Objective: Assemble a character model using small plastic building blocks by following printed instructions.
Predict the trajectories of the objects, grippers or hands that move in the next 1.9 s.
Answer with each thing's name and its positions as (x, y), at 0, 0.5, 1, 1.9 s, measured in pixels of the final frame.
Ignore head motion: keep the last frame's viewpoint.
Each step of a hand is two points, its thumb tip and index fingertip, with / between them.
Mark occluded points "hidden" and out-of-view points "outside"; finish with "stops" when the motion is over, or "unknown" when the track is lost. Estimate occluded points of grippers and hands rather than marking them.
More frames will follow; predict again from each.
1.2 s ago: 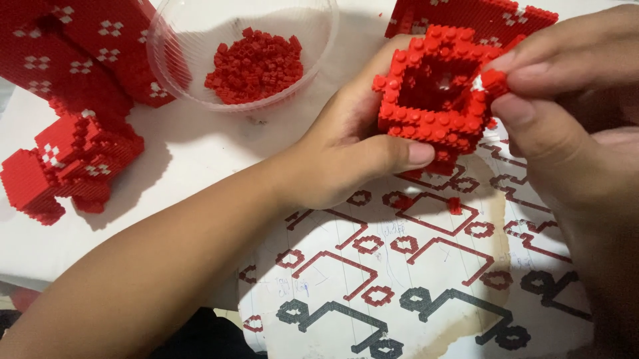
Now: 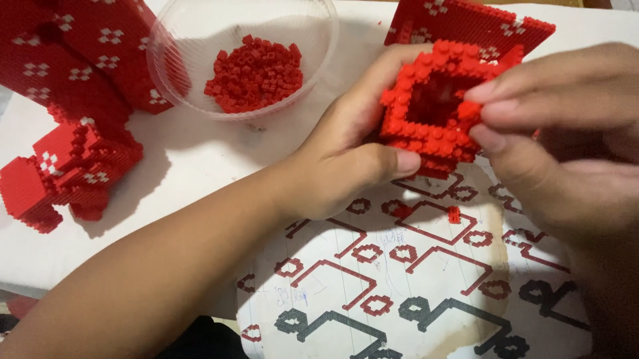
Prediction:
hollow red block assembly: (435, 108) (429, 120) (444, 119) (446, 108)
small red brick: (469, 112) (462, 128) (453, 146) (459, 126)
left hand: (414, 158)/(448, 58) (390, 173)/(453, 66) (433, 177)/(467, 70) (456, 162)/(466, 66)

